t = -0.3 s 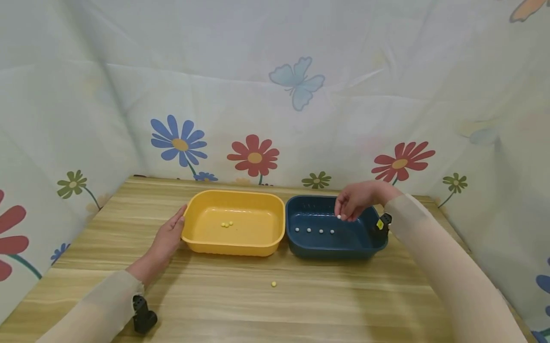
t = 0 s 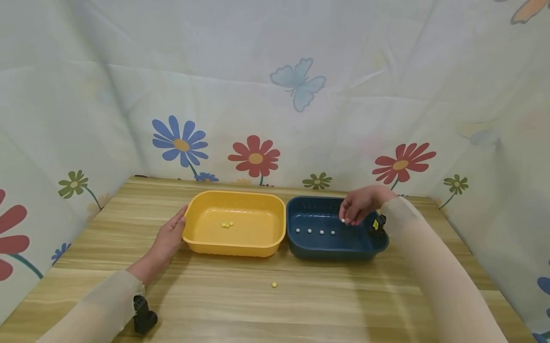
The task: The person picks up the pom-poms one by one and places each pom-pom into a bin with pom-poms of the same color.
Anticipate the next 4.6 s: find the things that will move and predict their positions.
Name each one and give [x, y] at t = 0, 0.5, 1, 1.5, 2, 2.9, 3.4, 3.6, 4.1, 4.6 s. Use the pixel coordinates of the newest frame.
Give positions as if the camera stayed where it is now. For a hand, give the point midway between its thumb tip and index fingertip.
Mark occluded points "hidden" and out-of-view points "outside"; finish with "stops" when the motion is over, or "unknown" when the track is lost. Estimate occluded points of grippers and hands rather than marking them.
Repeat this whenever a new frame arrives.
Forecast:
small white pom-pom: [343, 220] [344, 229] [343, 231] [341, 237] stops
right hand: [335, 221] [336, 229] [337, 231] [336, 231] [336, 218] [286, 268] [271, 283] [270, 284] [271, 285] [268, 280]

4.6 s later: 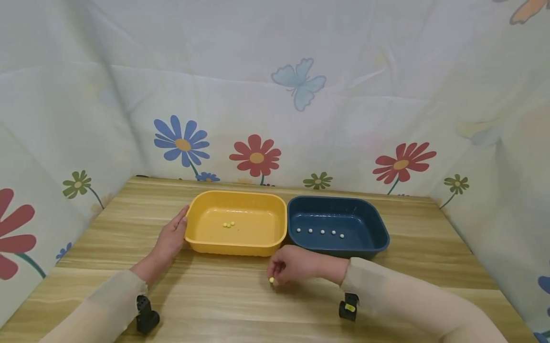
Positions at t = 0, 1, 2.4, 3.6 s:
small yellow pom-pom: [272, 280] [251, 215] [239, 223] [239, 223]
right hand: [268, 279] [247, 215] [235, 223] [249, 191]

